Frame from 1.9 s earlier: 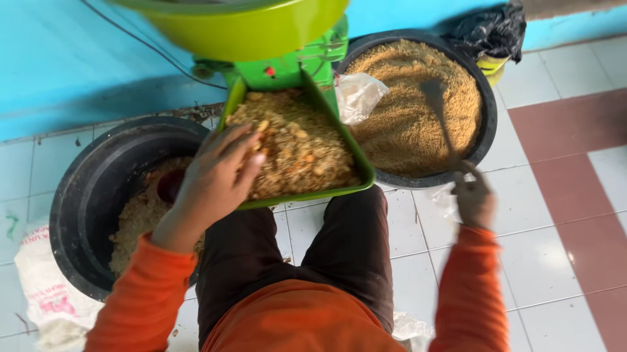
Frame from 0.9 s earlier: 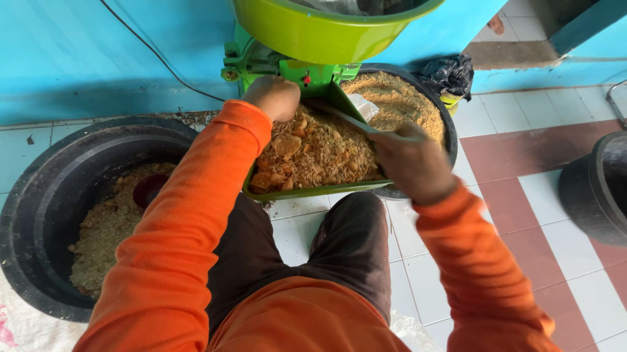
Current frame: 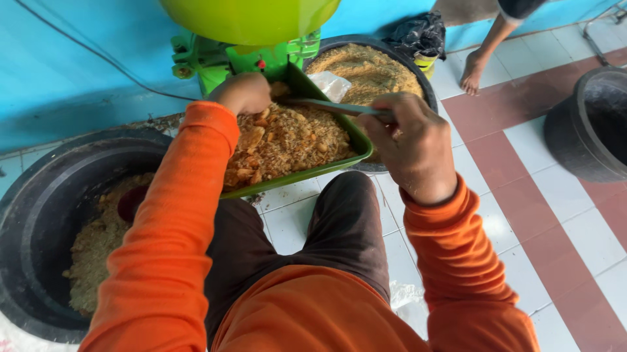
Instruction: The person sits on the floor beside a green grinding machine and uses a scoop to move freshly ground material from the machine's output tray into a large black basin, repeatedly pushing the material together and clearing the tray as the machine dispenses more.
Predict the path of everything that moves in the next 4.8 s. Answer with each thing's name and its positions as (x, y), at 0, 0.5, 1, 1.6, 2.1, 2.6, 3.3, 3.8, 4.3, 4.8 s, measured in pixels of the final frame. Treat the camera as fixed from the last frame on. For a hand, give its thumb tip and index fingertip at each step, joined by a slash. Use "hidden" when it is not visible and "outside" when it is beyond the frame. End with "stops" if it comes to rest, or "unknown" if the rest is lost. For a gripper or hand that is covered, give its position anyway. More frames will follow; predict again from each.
long wooden spatula: (338, 108) (317, 108) (302, 109) (340, 110) (322, 106) (340, 109) (317, 111) (334, 106) (302, 107) (326, 106)
left hand: (256, 102)/(254, 102) (243, 115)/(250, 96) (271, 156)/(264, 133) (264, 161)/(264, 141) (271, 164)/(266, 143) (281, 166)/(276, 145) (284, 167)/(277, 144) (287, 165)/(279, 143) (286, 164)/(278, 141) (281, 152)/(281, 135)
right hand: (366, 120)/(380, 109) (349, 127)/(361, 124) (337, 132)/(347, 127) (379, 134)/(395, 132) (348, 126)/(355, 120) (383, 119)/(392, 117) (343, 140)/(350, 134) (377, 120)/(385, 117) (329, 137)/(334, 128) (351, 128)/(358, 125)

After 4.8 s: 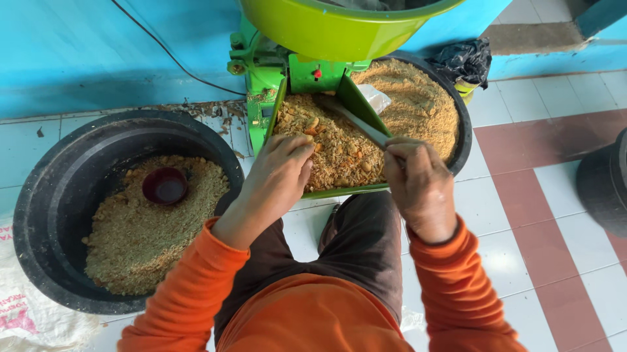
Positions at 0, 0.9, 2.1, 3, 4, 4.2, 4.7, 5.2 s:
long wooden spatula: (364, 127) (371, 125) (371, 126) (398, 132) (355, 119) (357, 118) (356, 120) (463, 141)
left hand: (309, 163)/(312, 146) (297, 136)/(304, 130) (297, 152)/(299, 136) (302, 152)/(302, 135) (299, 154)/(298, 141) (299, 155)/(295, 147) stops
right hand: (386, 152)/(394, 151) (407, 159)/(412, 151) (395, 149)/(404, 148) (434, 156)/(447, 155) (366, 148)/(372, 141) (374, 147)/(379, 138) (377, 145)/(380, 137) (549, 163)/(572, 159)

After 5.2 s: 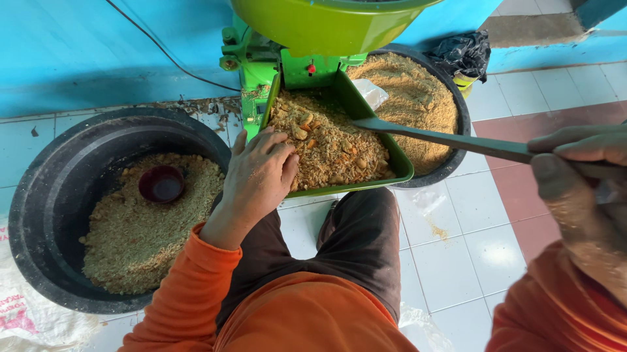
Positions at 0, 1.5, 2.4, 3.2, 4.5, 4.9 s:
long wooden spatula: (456, 141) (365, 136) (422, 142) (370, 140) (385, 140) (408, 152)
left hand: (295, 158)/(290, 150) (291, 162)/(287, 153) (277, 132)/(285, 133) (302, 80)/(299, 94) (278, 121)/(290, 118) (294, 99)/(301, 104)
right hand: (541, 163)/(565, 159) (386, 161)/(397, 160) (469, 162)/(479, 151) (390, 162)/(406, 160) (420, 170)/(436, 165) (459, 177)/(475, 169)

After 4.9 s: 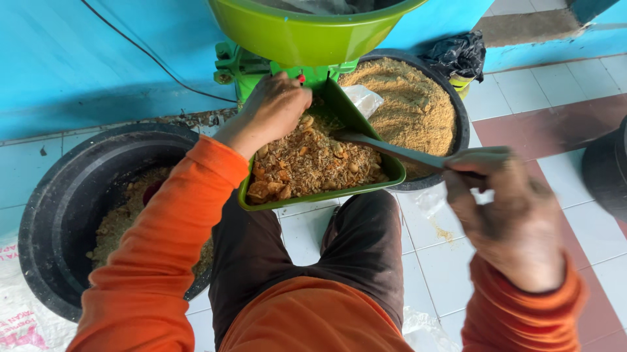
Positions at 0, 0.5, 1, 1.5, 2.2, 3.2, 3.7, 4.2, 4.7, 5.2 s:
long wooden spatula: (402, 153) (365, 146) (342, 130) (367, 132) (337, 128) (381, 130) (405, 145) (362, 137) (343, 132) (346, 126)
left hand: (292, 105)/(299, 110) (278, 120)/(299, 118) (294, 156)/(298, 139) (317, 181)/(295, 150) (318, 183)/(295, 152) (317, 182)/(298, 154) (315, 180)/(297, 156) (312, 180)/(295, 155) (305, 178)/(296, 156) (308, 176)/(308, 161)
right hand: (451, 174)/(466, 165) (388, 167)/(397, 165) (359, 159)/(364, 153) (401, 161)/(409, 155) (356, 157)/(362, 154) (434, 161)/(443, 152) (469, 172)/(476, 157) (392, 166)/(396, 161) (363, 162)/(365, 156) (369, 153)/(374, 147)

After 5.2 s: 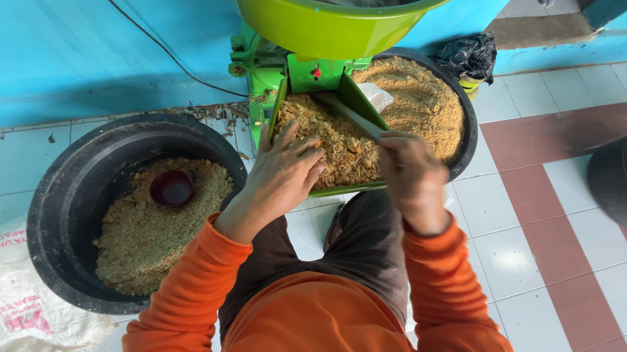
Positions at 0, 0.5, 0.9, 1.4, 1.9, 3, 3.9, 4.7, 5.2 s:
long wooden spatula: (360, 120) (391, 130) (389, 147) (391, 158) (353, 182) (413, 160) (428, 136) (431, 154) (366, 128)
left hand: (318, 170)/(318, 155) (321, 169)/(318, 153) (322, 169)/(318, 153) (319, 167)/(318, 140) (351, 193)/(362, 174) (317, 161)/(311, 141) (294, 153)/(292, 154) (330, 123)/(331, 125) (225, 143)/(223, 140)
right hand: (382, 149)/(388, 143) (429, 155)/(439, 147) (442, 172)/(455, 175) (465, 212)/(465, 213) outside/(497, 281) (452, 199)/(466, 192) (496, 161)/(508, 156) (494, 167)/(506, 163) (384, 155)/(390, 148)

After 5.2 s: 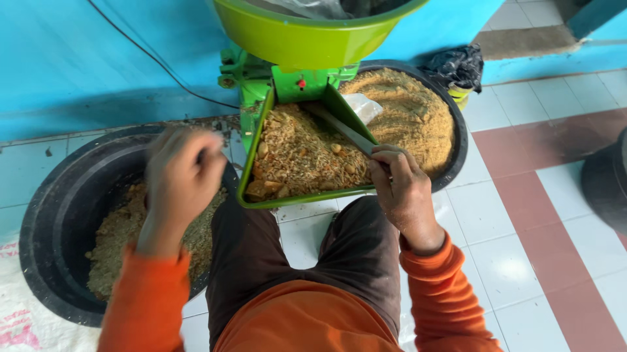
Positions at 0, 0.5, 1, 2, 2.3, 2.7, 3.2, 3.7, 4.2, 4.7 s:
long wooden spatula: (353, 136) (352, 124) (434, 153) (351, 134) (343, 140) (378, 147) (332, 139) (330, 137) (391, 155) (352, 141)
left hand: (216, 153)/(214, 150) (166, 324)/(160, 329) (192, 220)/(183, 203) (295, 149)/(285, 132) (299, 144)/(288, 129) (298, 138)/(292, 126) (294, 135)/(285, 126) (296, 136)/(287, 129) (296, 137)/(289, 133) (297, 137)/(291, 133)
right hand: (371, 162)/(377, 155) (387, 141)/(389, 134) (515, 149)/(524, 150) (390, 150)/(391, 148) (372, 164)/(372, 158) (425, 168)/(428, 162) (356, 167)/(359, 160) (351, 166)/(354, 158) (443, 185)/(451, 182) (375, 170)/(380, 163)

